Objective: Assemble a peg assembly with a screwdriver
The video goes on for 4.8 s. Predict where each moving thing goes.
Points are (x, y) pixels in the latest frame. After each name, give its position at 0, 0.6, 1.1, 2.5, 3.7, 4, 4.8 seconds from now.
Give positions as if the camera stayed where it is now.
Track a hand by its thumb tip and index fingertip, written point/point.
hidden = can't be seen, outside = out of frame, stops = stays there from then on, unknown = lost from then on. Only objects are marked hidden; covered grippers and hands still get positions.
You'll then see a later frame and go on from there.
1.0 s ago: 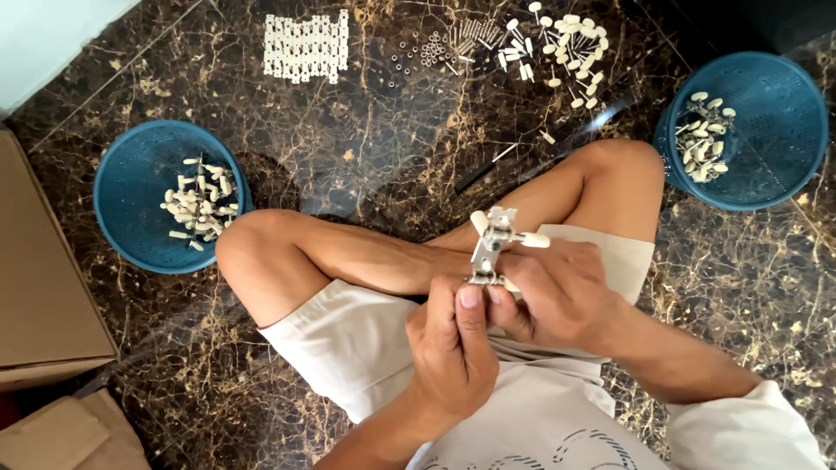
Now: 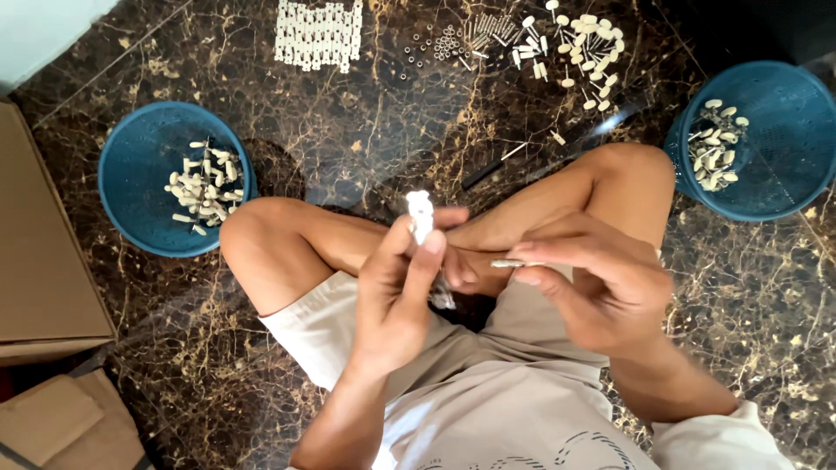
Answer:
metal tuner mounting plate with attached peg: (426, 238) (460, 249) (465, 248) (457, 243) (463, 241) (476, 255) (480, 249)
metal tuning peg with cream knob: (509, 264) (459, 279) hidden hidden (468, 266) (470, 281) (460, 274)
left hand: (433, 236)/(458, 208) (449, 297)/(453, 240) (435, 276)/(454, 229) (447, 253)/(447, 218) (445, 257)/(447, 212) (420, 309)/(450, 231) (445, 280)/(463, 227)
right hand: (513, 273)/(519, 250) (484, 289)/(470, 271) (477, 294)/(463, 281) (465, 273)/(461, 268) (486, 271)/(475, 262) (494, 286)/(487, 279) (487, 288)/(467, 268)

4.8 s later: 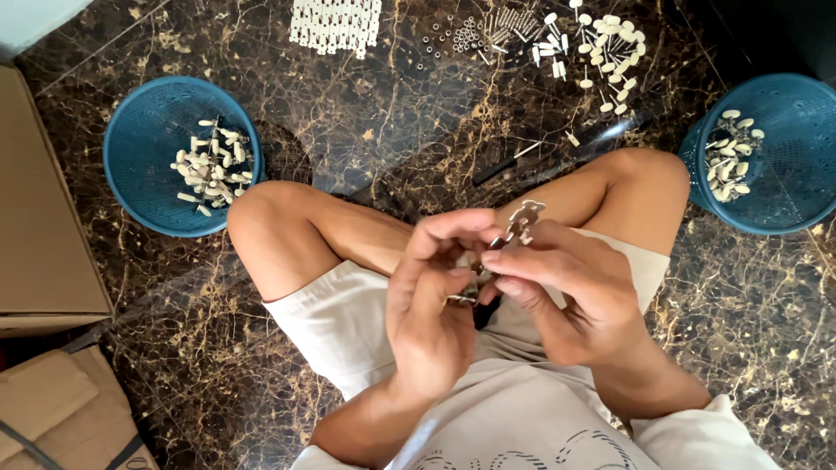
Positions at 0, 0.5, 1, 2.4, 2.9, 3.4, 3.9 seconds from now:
metal tuner mounting plate with attached peg: (502, 243) (493, 239) (499, 241) (472, 237) (478, 234) (514, 258) (463, 278)
metal tuning peg with cream knob: (481, 266) (479, 264) (479, 269) (474, 257) (545, 243) (617, 227) hidden
left hand: (462, 272)/(483, 220) (460, 269)/(474, 223) (461, 272)/(476, 229) (447, 253)/(457, 219) (435, 268)/(454, 207) (494, 267)/(468, 215) (409, 196)/(459, 170)
right hand: (508, 282)/(489, 261) (505, 280)/(487, 262) (520, 281)/(486, 265) (498, 268)/(481, 261) (563, 252)/(567, 231) (622, 230)/(630, 220) (492, 295)/(483, 287)

